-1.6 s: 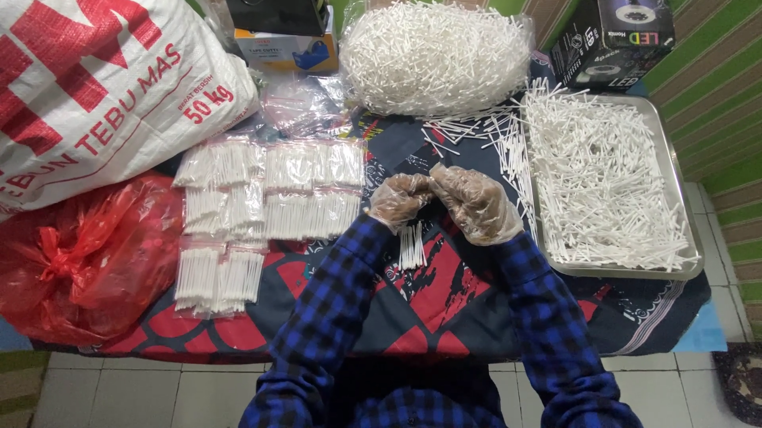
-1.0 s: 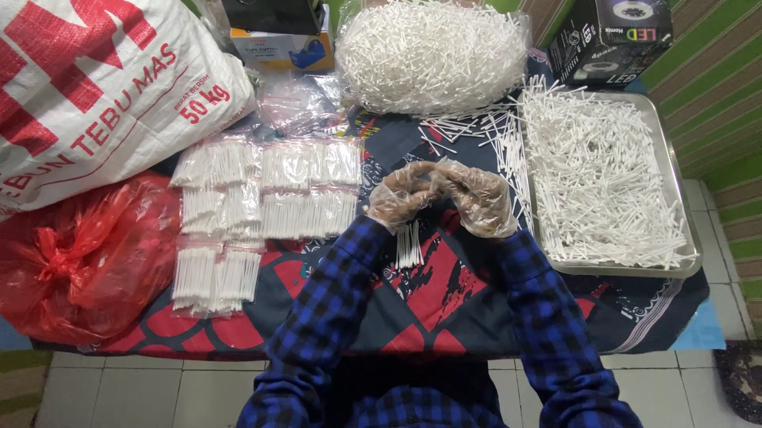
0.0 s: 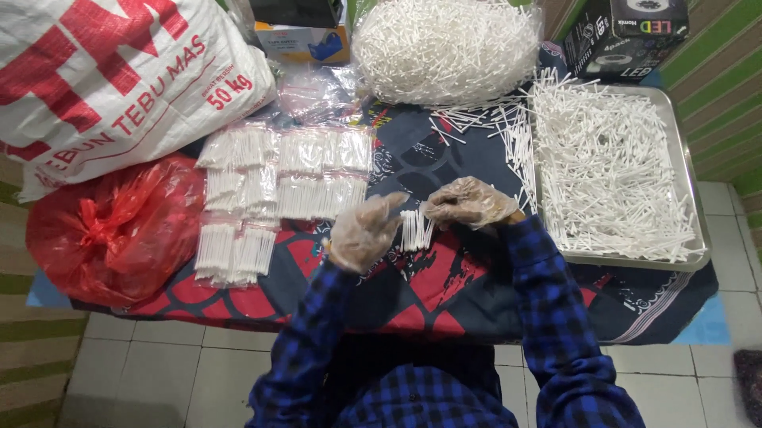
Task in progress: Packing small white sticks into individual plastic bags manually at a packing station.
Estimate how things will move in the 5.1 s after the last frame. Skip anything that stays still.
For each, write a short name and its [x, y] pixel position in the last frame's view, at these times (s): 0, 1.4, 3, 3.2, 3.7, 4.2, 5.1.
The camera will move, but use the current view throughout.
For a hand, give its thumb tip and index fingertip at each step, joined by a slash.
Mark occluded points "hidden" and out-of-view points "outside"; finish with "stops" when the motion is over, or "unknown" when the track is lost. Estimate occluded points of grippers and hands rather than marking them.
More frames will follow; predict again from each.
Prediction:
left hand: [406, 208]/[402, 188] [406, 256]/[400, 233] [464, 232]/[455, 229] [451, 222]/[441, 221] [407, 184]/[394, 188] [346, 142]/[330, 144] [309, 99]/[293, 103]
right hand: [431, 216]/[433, 218] [419, 212]/[416, 208] [434, 168]/[433, 161] [430, 176]/[432, 154] [439, 140]/[436, 156] [364, 121]/[378, 131] [352, 108]/[349, 95]

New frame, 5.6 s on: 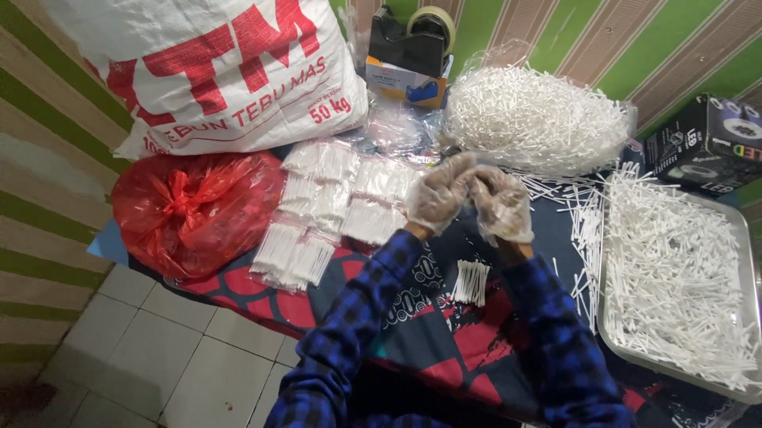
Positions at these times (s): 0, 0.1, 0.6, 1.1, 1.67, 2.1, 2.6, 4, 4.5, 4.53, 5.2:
small clear zip bag: [469, 166] [484, 177] [507, 213] [506, 209] [520, 208] [518, 207] [517, 206] [502, 223] [481, 220] [480, 220] [480, 243]
left hand: [468, 175]/[476, 157] [486, 188]/[490, 167] [491, 229]/[508, 195] [489, 212]/[487, 213] [501, 218]/[504, 214] [509, 234]/[508, 219] [493, 213]/[499, 207] [475, 232]/[488, 215] [461, 212]/[460, 217] [459, 218]/[459, 220] [474, 236]/[457, 234]
right hand: [468, 178]/[465, 178] [484, 189]/[482, 189] [503, 226]/[503, 222] [509, 221]/[511, 219] [509, 222]/[511, 216] [524, 220]/[519, 217] [543, 216]/[532, 206] [496, 217]/[512, 221] [483, 261]/[506, 268] [482, 266]/[506, 272] [501, 273]/[505, 276]

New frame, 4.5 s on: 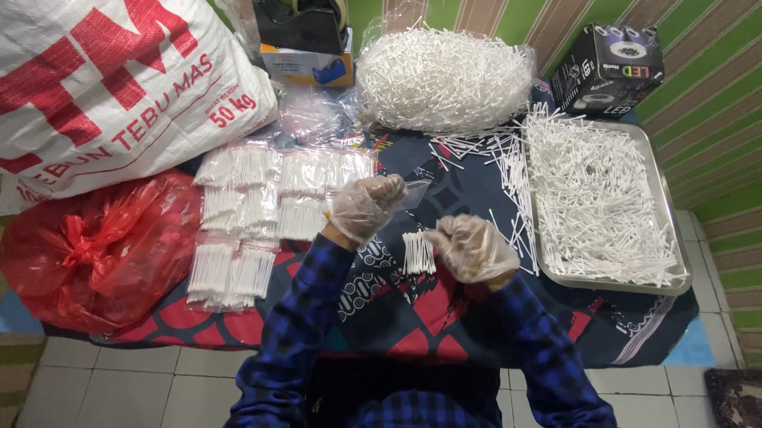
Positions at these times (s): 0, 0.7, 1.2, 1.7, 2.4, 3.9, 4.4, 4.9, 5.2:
small clear zip bag: [412, 193] [415, 215] [420, 217] [425, 221] [427, 218] [415, 214] [415, 216] [418, 220] [424, 224]
left hand: [392, 195]/[393, 197] [408, 210]/[392, 212] [417, 216]/[401, 218] [424, 205]/[405, 216] [430, 213]/[411, 210] [417, 209]/[398, 209] [412, 212]/[397, 213] [421, 217]/[400, 215] [428, 214]/[409, 224]
right hand: [419, 238]/[444, 238] [443, 239]/[448, 241] [452, 210]/[456, 203] [438, 199]/[450, 194] [437, 208]/[440, 193] [437, 231]/[443, 235] [440, 233]/[443, 232] [451, 213]/[459, 206] [439, 215]/[446, 200]

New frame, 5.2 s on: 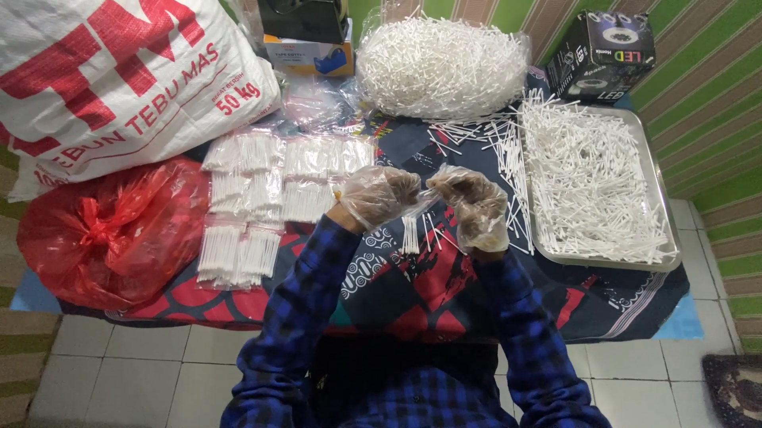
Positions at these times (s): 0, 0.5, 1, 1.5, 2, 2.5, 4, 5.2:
small clear zip bag: [420, 202] [418, 204] [420, 198] [414, 194] [415, 195] [410, 194] [422, 202] [406, 193]
left hand: [423, 192]/[406, 202] [416, 193]/[404, 193] [423, 197]/[404, 194] [413, 190]/[395, 190] [419, 193]/[394, 189] [404, 184]/[394, 187] [427, 202]/[407, 200] [404, 190]/[388, 187]
right hand: [433, 190]/[440, 176] [419, 193]/[432, 171] [431, 198]/[430, 186] [442, 229]/[448, 227] [419, 227]/[430, 226] [422, 222]/[433, 229] [446, 198]/[451, 178] [433, 231]/[442, 232]

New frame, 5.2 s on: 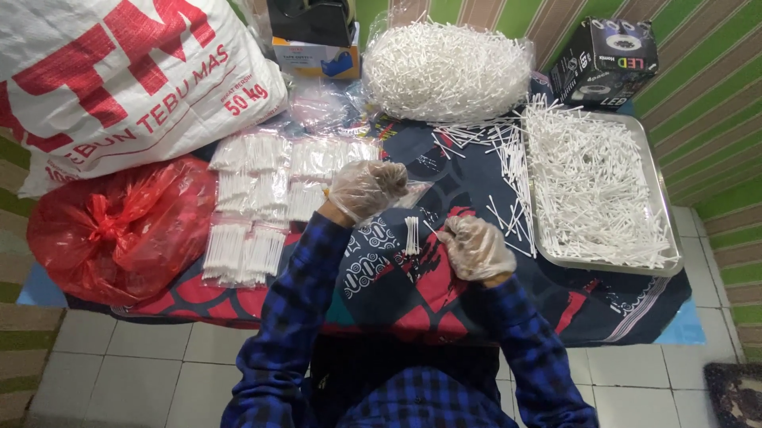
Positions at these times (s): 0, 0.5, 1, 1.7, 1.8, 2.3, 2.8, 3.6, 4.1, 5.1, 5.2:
small clear zip bag: [412, 194] [407, 193] [406, 195] [410, 194] [410, 195] [421, 203] [425, 205] [423, 205] [425, 199] [418, 197] [420, 195]
small bunch of white sticks: [412, 234] [415, 227] [425, 232] [428, 227] [428, 225] [426, 233] stops
right hand: [439, 232]/[447, 233] [405, 227]/[417, 230] [427, 220]/[431, 219] [427, 216]/[427, 215] [431, 215]/[428, 212] [451, 185]/[449, 182] [437, 205]/[434, 172] [419, 178]/[427, 174] [438, 191]/[440, 178] [436, 199]/[429, 187] [436, 197]/[436, 175]

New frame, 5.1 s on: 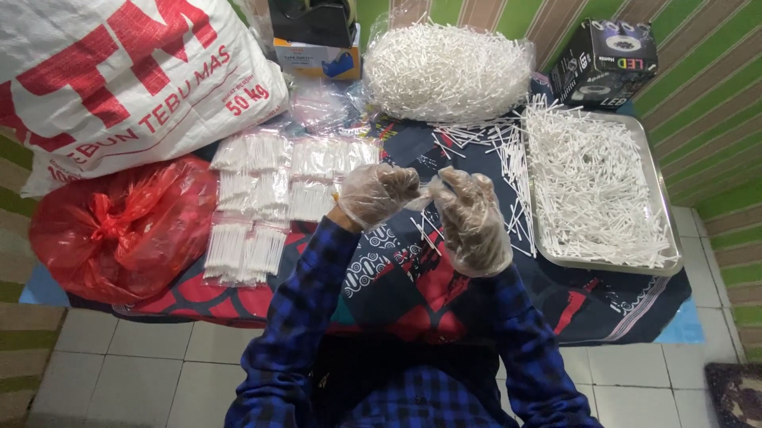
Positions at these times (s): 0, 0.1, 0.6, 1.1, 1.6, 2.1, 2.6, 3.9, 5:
small clear zip bag: [420, 197] [422, 195] [411, 190] [404, 190] [411, 190] [412, 188] [416, 194] [432, 181] [429, 182]
small bunch of white sticks: [426, 232] [426, 232] [420, 217] [423, 210] [436, 216] [433, 226] [442, 209] [433, 180] [429, 182]
left hand: [419, 185]/[403, 191] [417, 184]/[400, 190] [397, 176]/[389, 181] [394, 176]/[383, 170] [404, 183]/[395, 182] [403, 179]/[392, 169] [415, 189]/[399, 197] [428, 177]/[430, 177] [433, 184]/[424, 152]
right hand: [438, 198]/[432, 187] [438, 197]/[438, 174] [414, 221]/[424, 215] [424, 219]/[429, 220] [434, 206]/[432, 194] [434, 228]/[427, 222] [443, 213]/[448, 202] [446, 173]/[445, 162] [431, 185]/[427, 175]

